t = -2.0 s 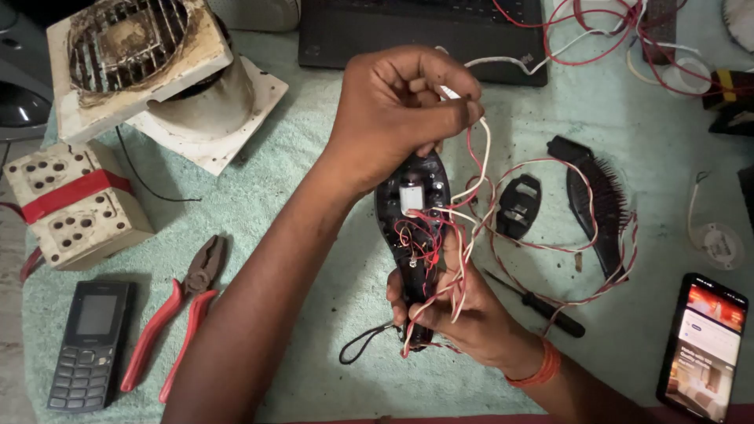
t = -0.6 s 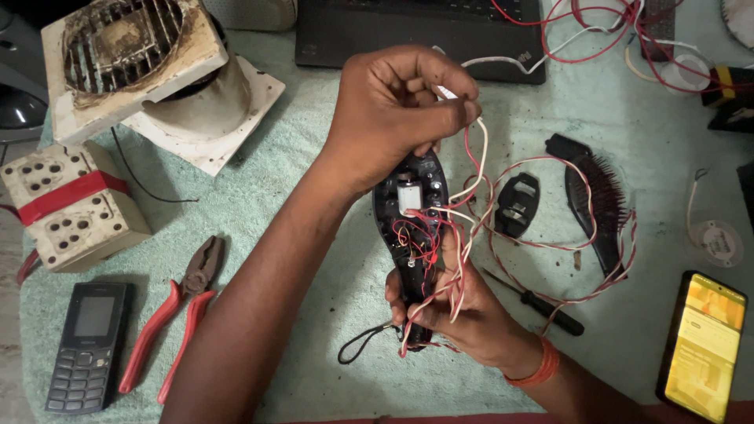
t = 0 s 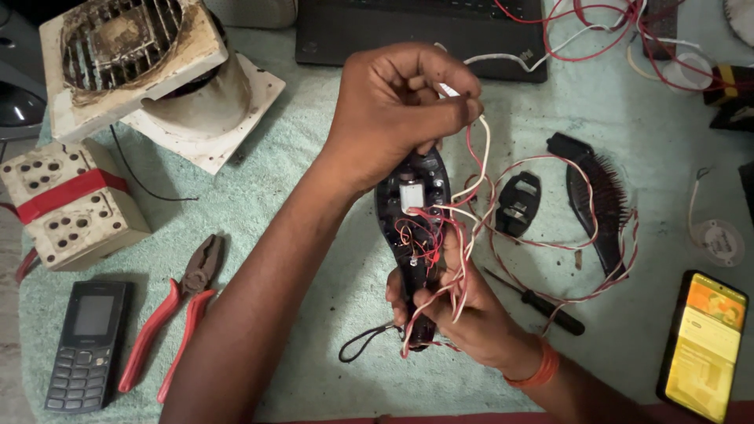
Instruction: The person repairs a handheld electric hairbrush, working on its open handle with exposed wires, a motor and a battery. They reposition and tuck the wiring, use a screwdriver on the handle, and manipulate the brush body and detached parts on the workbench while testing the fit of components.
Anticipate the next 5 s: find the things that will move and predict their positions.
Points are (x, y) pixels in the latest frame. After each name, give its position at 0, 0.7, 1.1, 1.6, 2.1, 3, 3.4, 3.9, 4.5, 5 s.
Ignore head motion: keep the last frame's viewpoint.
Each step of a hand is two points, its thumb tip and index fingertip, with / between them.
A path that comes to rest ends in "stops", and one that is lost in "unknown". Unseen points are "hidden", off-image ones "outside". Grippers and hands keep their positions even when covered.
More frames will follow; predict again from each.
open black hairbrush body: (416, 241) (418, 247) (414, 245) (409, 243) (383, 262) (388, 274) stops
twisted red and white wire: (483, 230) (482, 229) (478, 229) (482, 226) (472, 217) (466, 213) (461, 196) (483, 210) (509, 217) (522, 222)
white cable with blue tag: (501, 55) (501, 54) (498, 57) (493, 63) (477, 77) (473, 78) (479, 72) (472, 72) (472, 57) (483, 73)
small silver motor: (412, 197) (430, 214) (422, 216) (433, 222) (400, 226) stops
left hand: (470, 107)/(468, 93) (455, 101)/(460, 83) (456, 106)/(459, 89) (444, 109)/(446, 92) (409, 107)/(409, 96) (402, 107)/(404, 97) (402, 105)/(407, 96) (397, 103)/(399, 94) (384, 71)/(384, 46) (410, 84)/(409, 61)
right hand: (417, 295)/(432, 207) (434, 288)/(402, 255) (429, 282)/(422, 298) (430, 275)/(427, 232) (418, 297)/(408, 273) (457, 296)/(453, 278) (435, 215)/(430, 199) (484, 208)/(482, 202) (534, 184)/(532, 181) (493, 235)/(479, 233)

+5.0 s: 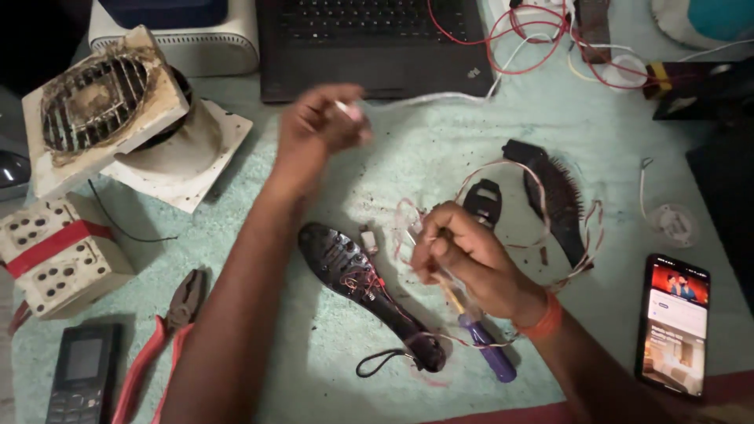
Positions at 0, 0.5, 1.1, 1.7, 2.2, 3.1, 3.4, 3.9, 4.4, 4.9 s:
open black hairbrush body: (360, 290) (360, 290) (367, 285) (410, 233) (417, 247) (426, 249) (420, 244) (422, 244) (421, 244) (405, 246)
twisted red and white wire: (471, 230) (514, 222) (475, 197) stops
white cable with blue tag: (434, 97) (412, 100) stops
small silver motor: (369, 240) (369, 240) (377, 232) (436, 212) (418, 250) (420, 240) (417, 231) (430, 226) (416, 231) (394, 222)
left hand: (358, 115)/(356, 94) (364, 121)/(321, 58) (313, 236)/(287, 238) (342, 195)/(358, 177) (361, 236)/(377, 205) (377, 246)/(384, 208) (372, 250)/(373, 202) (382, 263)/(372, 202) (382, 260)/(374, 207) (362, 229)/(355, 199)
right hand: (440, 244)/(431, 244) (533, 189)/(542, 175) (378, 259)/(363, 229) (438, 227)/(427, 199) (419, 255)/(395, 232) (412, 244)/(383, 234) (414, 235)/(393, 218) (409, 239)/(411, 211) (398, 253)/(400, 233) (391, 249)/(391, 211)

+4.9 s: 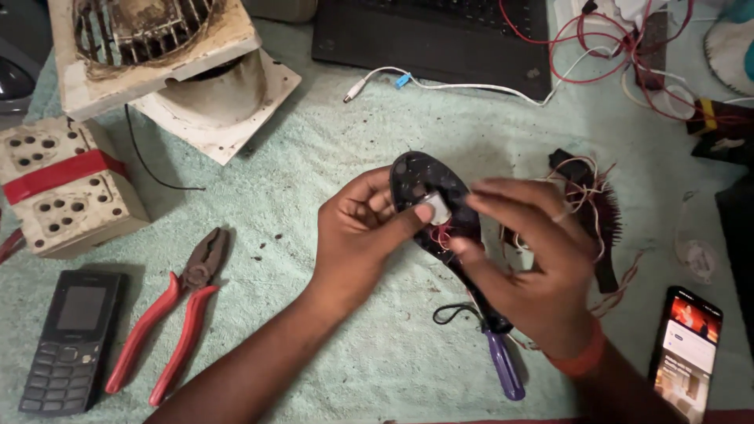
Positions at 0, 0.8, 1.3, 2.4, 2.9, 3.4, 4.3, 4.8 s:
open black hairbrush body: (448, 236) (457, 251) (461, 250) (485, 220) (489, 236) (506, 269) (496, 269) (501, 275)
small silver motor: (436, 208) (449, 228) (449, 202) (505, 168) (510, 190) (529, 226) (514, 221) (524, 234)
left hand: (424, 211)/(419, 178) (446, 237)/(448, 186) (427, 206)/(432, 159) (470, 291)/(478, 193) (469, 314)/(481, 217) (479, 351)/(506, 260) (473, 343)/(495, 260) (471, 353)/(492, 250)
right hand: (460, 237)/(474, 197) (463, 222)/(478, 185) (473, 195)/(476, 160) (487, 279)/(492, 264) (533, 289)/(539, 248) (539, 286)/(529, 281) (517, 303)/(497, 285) (523, 301)/(514, 299)

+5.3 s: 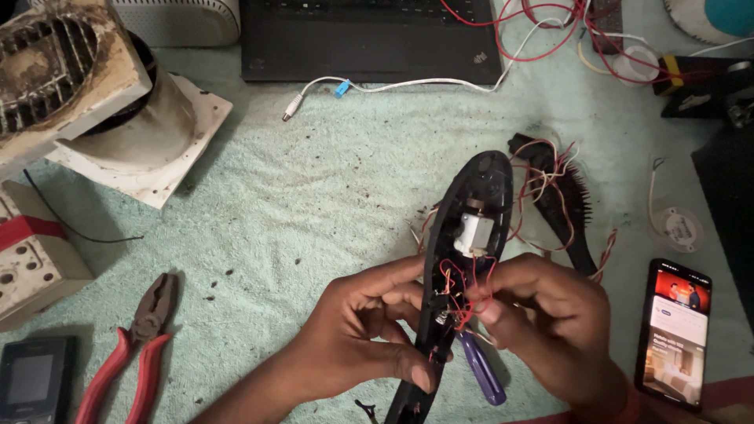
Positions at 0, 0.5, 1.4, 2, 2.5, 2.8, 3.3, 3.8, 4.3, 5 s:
open black hairbrush body: (456, 280) (461, 291) (467, 304) (457, 291) (385, 220) (391, 212) (405, 218) (402, 227) (402, 226) (397, 239)
small silver motor: (474, 233) (484, 251) (496, 270) (476, 246) (398, 158) (410, 159) (426, 175) (423, 174) (425, 172) (445, 184)
left hand: (431, 375)/(441, 253) (434, 390)/(447, 265) (435, 406)/(454, 280) (433, 380)/(456, 269) (375, 241)/(391, 192) (372, 236)/(395, 187) (385, 252)/(407, 198) (378, 249)/(407, 203) (382, 249)/(398, 194) (398, 260)/(414, 207)
right hand: (488, 304)/(481, 293) (499, 301)/(496, 290) (510, 293)/(508, 280) (481, 271)/(479, 263) (431, 174)/(409, 168) (421, 181)/(433, 145) (439, 191)/(454, 175) (441, 196)/(452, 182) (438, 220)/(436, 197) (413, 222)/(417, 216)

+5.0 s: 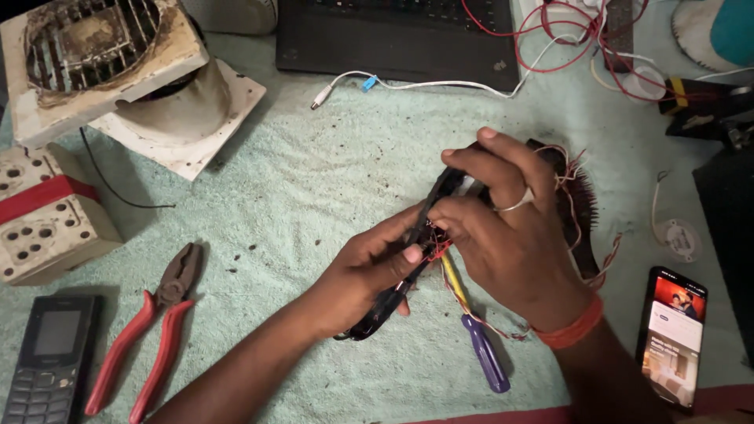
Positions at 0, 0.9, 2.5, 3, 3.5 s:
open black hairbrush body: (418, 236) (424, 237) (437, 211) (433, 207) (414, 208)
purple and yellow screwdriver: (470, 320) (470, 320) (483, 339) (507, 347) (526, 353)
small silver motor: (468, 186) (468, 190) hidden hidden (431, 149)
left hand: (420, 254)/(435, 206) (420, 252)/(438, 205) (433, 291)/(424, 185) (432, 292)/(416, 179) (419, 282)/(407, 182)
right hand: (438, 217)/(443, 212) (470, 228)/(445, 222) (500, 379)/(496, 334) unknown

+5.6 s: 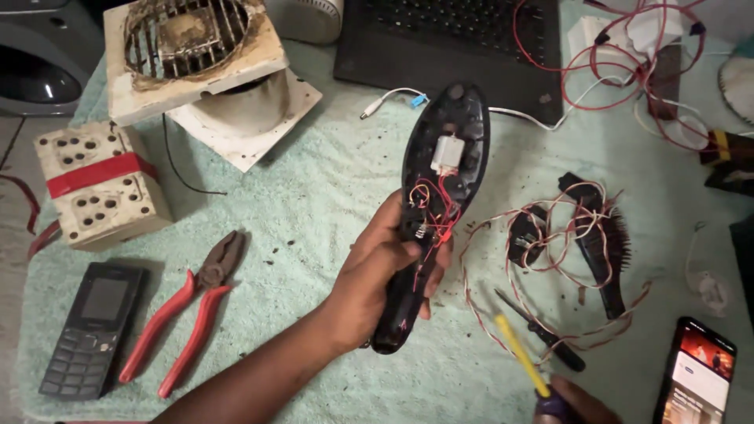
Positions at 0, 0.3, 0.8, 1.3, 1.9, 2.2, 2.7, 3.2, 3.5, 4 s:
open black hairbrush body: (430, 212) (395, 198) (396, 204) (393, 227) (389, 229) (392, 227) (391, 224) (382, 224) stops
purple and yellow screwdriver: hidden (509, 384) (473, 379) stops
small black screwdriver: (544, 334) (544, 334) (544, 334) (566, 325) (517, 308) (423, 278) (413, 270) (415, 306) (426, 286) (414, 295)
small silver motor: (448, 153) (400, 132) (410, 146) (398, 184) (395, 183) (401, 181) (396, 179) (382, 178) stops
left hand: (418, 250)/(439, 202) (372, 205)/(408, 194) (365, 189)/(406, 208) (368, 210)/(408, 233) (350, 194)/(407, 220) (358, 191)/(413, 216) (356, 191)/(408, 218) (350, 191)/(402, 214) stops

